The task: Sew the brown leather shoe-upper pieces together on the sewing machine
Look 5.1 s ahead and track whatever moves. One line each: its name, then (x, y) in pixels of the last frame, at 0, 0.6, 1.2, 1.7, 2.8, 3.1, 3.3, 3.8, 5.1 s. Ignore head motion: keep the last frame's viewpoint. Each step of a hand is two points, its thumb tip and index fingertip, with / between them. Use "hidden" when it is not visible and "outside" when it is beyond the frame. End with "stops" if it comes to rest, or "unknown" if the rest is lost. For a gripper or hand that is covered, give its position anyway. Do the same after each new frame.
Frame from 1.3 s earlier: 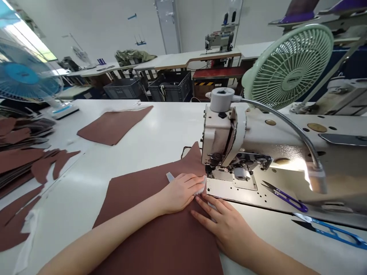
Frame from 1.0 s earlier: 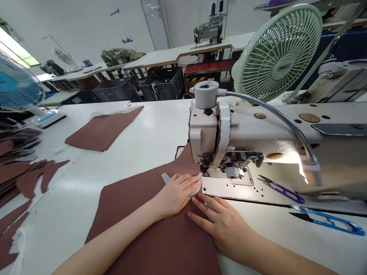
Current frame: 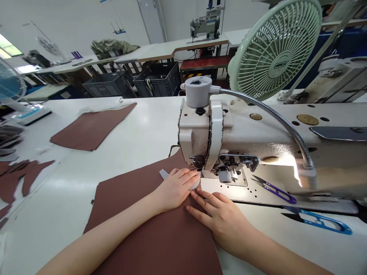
large brown leather panel: (149, 218) (150, 219) (149, 212) (149, 203) (149, 180) (149, 177) (152, 171) (153, 164) (154, 150)
thin pale gray fabric strip: (194, 185) (193, 185) (194, 179) (195, 176) hidden hidden hidden hidden hidden
left hand: (191, 187)/(199, 177) (188, 184)/(198, 179) (189, 183)/(196, 186) (193, 175)/(198, 177) (190, 178)/(190, 182) (194, 176)/(194, 180) (192, 178)/(193, 182) (189, 181)/(192, 186) (192, 178)/(194, 184)
right hand: (203, 221)/(188, 207) (203, 224)/(188, 206) (200, 237)/(195, 220) (197, 228)/(192, 212) (199, 210)/(190, 191) (198, 202)/(192, 191) (196, 203)/(190, 189) (190, 211)/(185, 197) (178, 204)/(184, 188)

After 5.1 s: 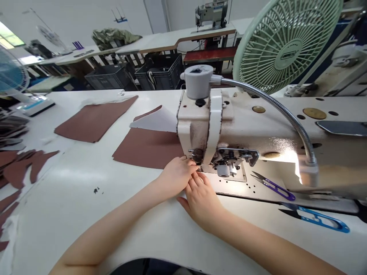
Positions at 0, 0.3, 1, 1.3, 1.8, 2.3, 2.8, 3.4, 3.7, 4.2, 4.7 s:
large brown leather panel: (154, 144) (152, 142) (154, 141) (158, 142) (144, 223) (123, 213) (120, 202) (112, 213) (114, 210) (118, 209) (121, 204)
thin pale gray fabric strip: hidden hidden hidden hidden hidden hidden (184, 186) (184, 189) (184, 187) (188, 183) (190, 180)
right hand: (177, 196)/(183, 181) (178, 191)/(183, 180) (180, 192)/(183, 179) (178, 196)/(175, 173) (129, 229)/(130, 204) outside/(114, 258) (171, 240)/(156, 232) (182, 220)/(169, 216) (180, 221)/(169, 216) (186, 214)/(174, 211) (189, 210)/(178, 208)

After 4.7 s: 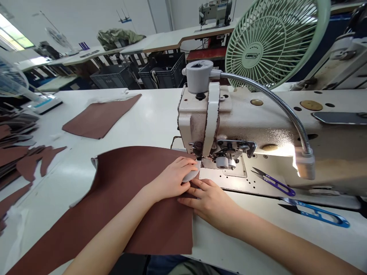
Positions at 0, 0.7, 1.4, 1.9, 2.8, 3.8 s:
large brown leather panel: (125, 195) (126, 192) (130, 181) (136, 168) (139, 152) (145, 143)
thin pale gray fabric strip: (191, 174) (196, 165) (195, 168) (194, 164) hidden hidden
left hand: (187, 179)/(198, 174) (186, 170)/(196, 172) (186, 168)/(196, 172) (183, 161)/(196, 167) (192, 164)/(193, 168) (189, 163)/(191, 169)
right hand: (189, 203)/(179, 201) (195, 227)/(187, 207) (205, 212)/(196, 205) (199, 205)/(191, 192) (202, 182)/(192, 174) (192, 182)/(189, 172)

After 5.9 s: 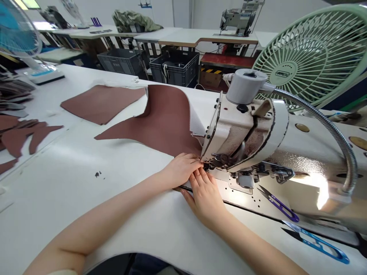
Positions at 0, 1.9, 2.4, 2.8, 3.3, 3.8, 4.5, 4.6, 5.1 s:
large brown leather panel: (102, 103) (92, 101) (104, 134) (116, 166) (134, 216) (141, 214) (149, 205) (151, 205) (152, 203)
thin pale gray fabric strip: hidden hidden hidden hidden (180, 179) (188, 184) (198, 180) stops
left hand: (197, 170)/(201, 169) (86, 109)/(95, 109) (74, 134)/(81, 134) (35, 133)/(42, 126) (173, 181)/(185, 174) (182, 186)/(194, 177) (194, 182)/(202, 174) stops

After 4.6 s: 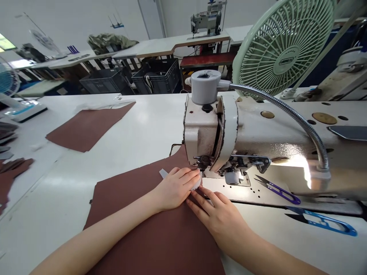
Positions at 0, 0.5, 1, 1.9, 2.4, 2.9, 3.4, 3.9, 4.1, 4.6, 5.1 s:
large brown leather panel: (149, 222) (151, 219) (147, 217) (150, 204) (152, 193) (148, 181) (147, 174) (153, 166) (152, 164) (153, 157) (152, 150)
thin pale gray fabric strip: (196, 183) (196, 182) (196, 185) (198, 175) (198, 172) (199, 172) (199, 173) (200, 174) (200, 174) (200, 176) hidden
left hand: (192, 186)/(199, 177) (192, 185)/(200, 177) (191, 182)/(200, 180) (196, 173)/(200, 176) (195, 172)/(198, 173) (191, 175)/(194, 177) (194, 178)/(196, 183) (190, 177)/(190, 186) (190, 179)/(192, 187) (188, 177)/(191, 185) (191, 172)/(191, 178)
right hand: (197, 214)/(188, 199) (196, 211)/(188, 197) (198, 248)/(197, 230) (200, 225)/(198, 217) (198, 218)/(195, 203) (198, 210)/(192, 192) (202, 204)/(194, 189) (199, 207)/(190, 195) (197, 204)/(189, 194) (184, 215)/(181, 194) (179, 209)/(184, 184)

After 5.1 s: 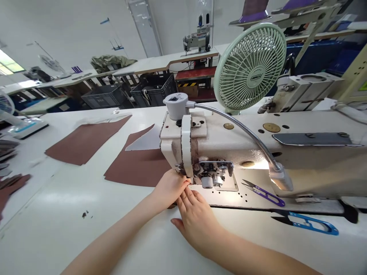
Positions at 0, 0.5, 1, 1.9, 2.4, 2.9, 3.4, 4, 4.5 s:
large brown leather panel: (143, 160) (143, 157) (144, 157) (121, 273) (121, 250) (121, 232) (100, 256) (105, 245) (117, 234)
thin pale gray fabric strip: hidden hidden hidden hidden hidden hidden (174, 200) (177, 202) (185, 195)
left hand: (181, 180)/(180, 186) (179, 184)/(183, 189) (180, 185)/(183, 190) (159, 212)/(153, 222) outside outside (169, 212)/(174, 211) (167, 210)/(184, 199) (179, 202)/(190, 196)
right hand: (169, 218)/(175, 193) (174, 207)/(178, 188) (174, 209)/(178, 188) (180, 227)/(168, 210) unknown

